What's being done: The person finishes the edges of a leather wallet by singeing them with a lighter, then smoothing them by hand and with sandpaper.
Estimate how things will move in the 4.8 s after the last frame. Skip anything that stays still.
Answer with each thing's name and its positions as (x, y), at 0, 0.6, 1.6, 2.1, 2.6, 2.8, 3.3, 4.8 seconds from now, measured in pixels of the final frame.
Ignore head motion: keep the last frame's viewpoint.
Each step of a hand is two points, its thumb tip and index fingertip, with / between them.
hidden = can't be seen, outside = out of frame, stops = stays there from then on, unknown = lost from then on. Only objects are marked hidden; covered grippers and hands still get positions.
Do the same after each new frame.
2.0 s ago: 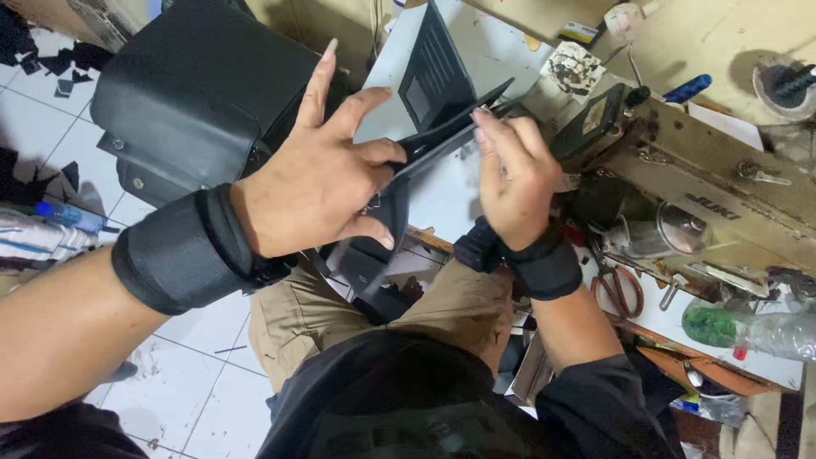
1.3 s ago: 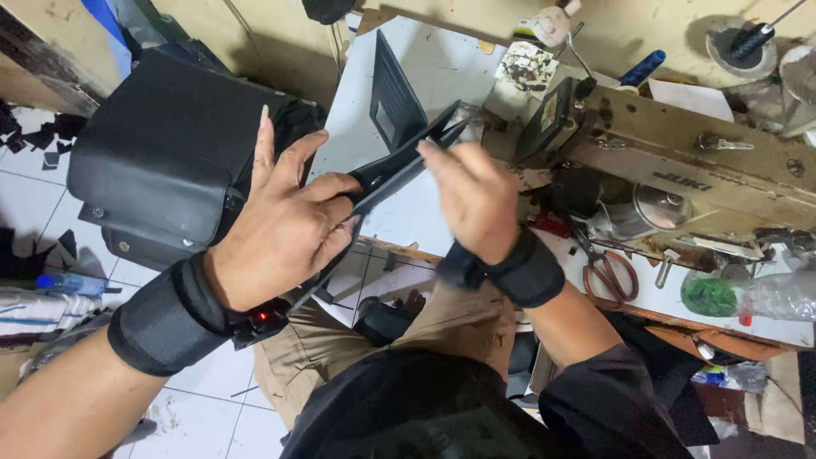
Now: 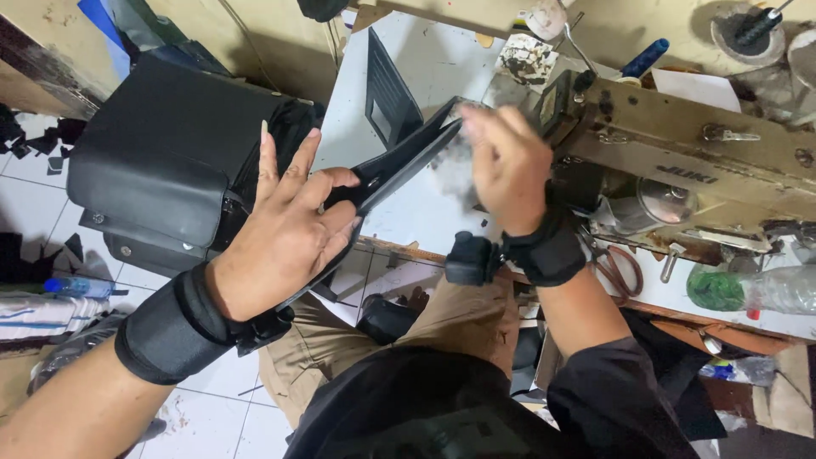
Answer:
left hand: (348, 229)/(339, 224) (345, 232)/(333, 230) (344, 230)/(335, 228) (360, 241)/(348, 238) (361, 241)/(354, 235) (360, 239)/(347, 235) (353, 233)/(341, 232) (361, 231)/(348, 229)
right hand: (481, 125)/(466, 107) (422, 157)/(412, 139) (421, 155)/(404, 128) (431, 191)/(403, 171) (435, 185)/(404, 171) (466, 151)/(440, 128) (465, 144)/(445, 121) (473, 130)/(459, 106)

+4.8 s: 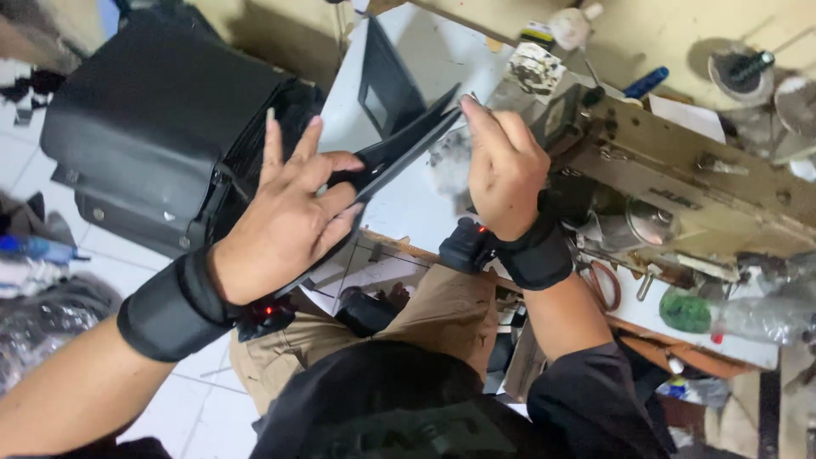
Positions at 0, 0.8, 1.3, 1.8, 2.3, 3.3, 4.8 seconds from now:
right hand: (477, 126)/(467, 99) (412, 184)/(380, 163) (438, 170)/(412, 148) (484, 137)/(468, 108) (465, 154)/(445, 129) (496, 124)/(480, 115) (521, 110)/(510, 88)

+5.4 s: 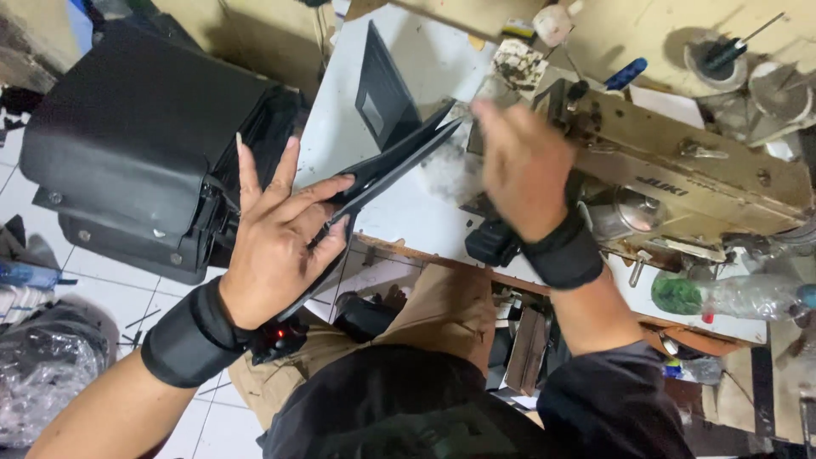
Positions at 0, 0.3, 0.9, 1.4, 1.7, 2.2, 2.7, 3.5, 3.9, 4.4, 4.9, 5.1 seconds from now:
black leather wallet: (385, 163) (385, 164) (386, 159) (382, 165) (379, 167) (376, 172) (376, 168) (393, 164) (394, 169) (385, 114) (305, 117) (325, 125)
reddish-brown sandpaper piece: hidden hidden hidden hidden hidden hidden hidden (476, 140) (475, 119) (507, 105) (405, 89) (373, 87)
left hand: (341, 224)/(333, 221) (341, 224)/(334, 218) (343, 222)/(334, 218) (346, 228)/(337, 217) (343, 233)/(338, 218) (350, 230)/(339, 227) (346, 227)/(334, 225) (357, 228)/(343, 224) (388, 128)/(404, 76) (321, 35)/(306, 21) (313, 201)/(307, 197) (325, 224)/(322, 213)
right hand: (497, 124)/(479, 107) (489, 132)/(466, 115) (488, 133)/(472, 112) (497, 119)/(485, 99) (494, 124)/(482, 99) (410, 194)/(385, 176) (425, 183)/(395, 162) (457, 152)/(476, 104) (437, 144)/(479, 71) (458, 134)/(518, 58) (376, 115)/(402, 21) (350, 117)/(360, 34)

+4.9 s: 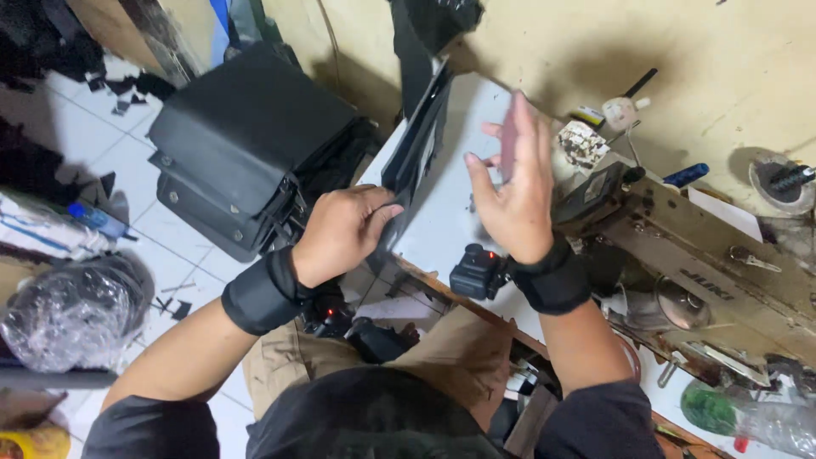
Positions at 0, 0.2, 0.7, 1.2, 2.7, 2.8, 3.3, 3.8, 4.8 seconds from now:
black leather wallet: (416, 140) (428, 151) (444, 185) (484, 190) (511, 181) (524, 190) (517, 183) (513, 181) (511, 189)
reddish-brown sandpaper piece: (509, 140) (482, 132) (493, 150) (522, 172) (509, 172) (468, 182) (484, 175) (476, 173) (439, 179)
left hand: (397, 210)/(392, 206) (400, 233)/(399, 223) (395, 221)/(395, 199) (438, 200)/(437, 178) (447, 201)/(446, 191) (445, 200)/(450, 187) (446, 201)/(445, 188) (447, 202)/(443, 191) (432, 203)/(428, 198)
right hand: (474, 155)/(526, 88) (452, 151)/(489, 89) (460, 166)/(490, 118) (502, 174)/(514, 142) (517, 210)/(500, 172) (494, 221)/(472, 181) (498, 213)/(477, 177) (482, 213)/(458, 180) (465, 216)/(443, 186)

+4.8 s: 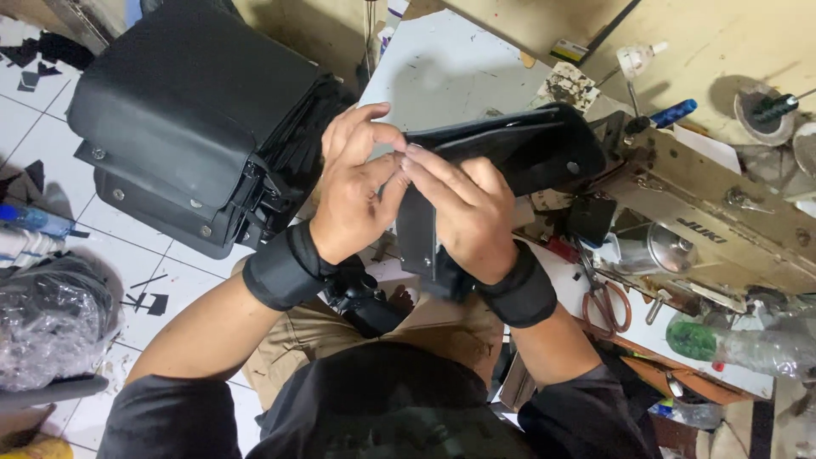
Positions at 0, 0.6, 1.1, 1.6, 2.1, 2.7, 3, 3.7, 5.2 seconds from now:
black leather wallet: (491, 147) (501, 144) (498, 139) (498, 138) (502, 133) (481, 143) (482, 156) (471, 139) (486, 126)
reddish-brown sandpaper piece: (411, 149) (422, 146) (447, 136) (461, 130) (435, 134) (503, 118) (519, 120) (496, 102) (429, 125)
left hand: (406, 176)/(401, 171) (412, 171)/(409, 160) (413, 171)/(410, 166) (413, 167)/(414, 162) (408, 164)/(411, 163) (407, 162)/(407, 162) (434, 167)/(437, 151) (418, 157)/(416, 151) (414, 160)/(412, 151)
right hand: (445, 186)/(416, 157) (445, 189)/(423, 160) (467, 177)/(446, 140) (459, 180)/(435, 146) (450, 177)/(428, 144) (491, 170)/(474, 135) (516, 164)/(508, 126) (503, 147)/(494, 106) (454, 158)/(432, 134)

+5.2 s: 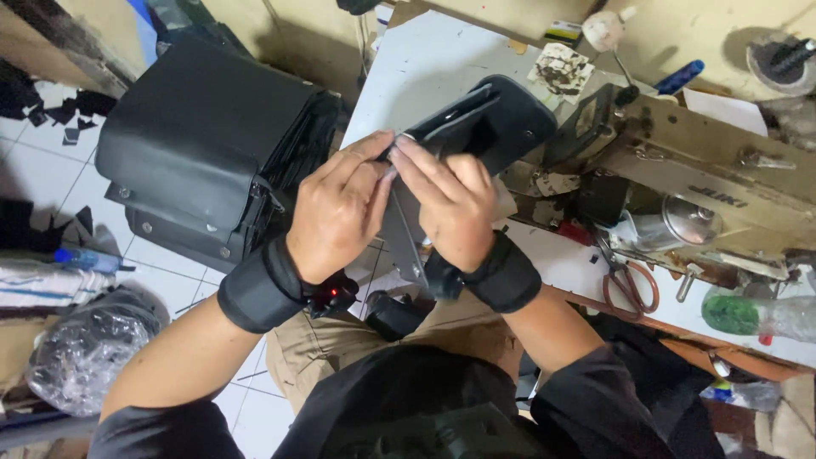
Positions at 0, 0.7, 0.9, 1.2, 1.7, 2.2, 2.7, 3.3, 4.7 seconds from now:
black leather wallet: (453, 134) (443, 158) (439, 151) (432, 156) stops
reddish-brown sandpaper piece: (402, 140) (480, 98) (428, 119) (446, 111) (429, 114) (451, 102) (438, 106) (462, 110) (462, 107)
left hand: (387, 175)/(384, 168) (385, 178)/(379, 173) (383, 177)/(377, 174) (379, 181)/(382, 172) (373, 179)/(376, 174) (376, 176)/(376, 172) (377, 181)/(375, 178) (377, 186)/(377, 181) (374, 190)/(375, 183)
right hand: (431, 168)/(404, 148) (485, 139)/(466, 106) (447, 162)/(425, 122) (456, 152)/(442, 115) (447, 151)/(432, 115) (461, 140)/(455, 106) (456, 139)/(446, 107) (479, 155)/(458, 115) (465, 150)/(448, 118)

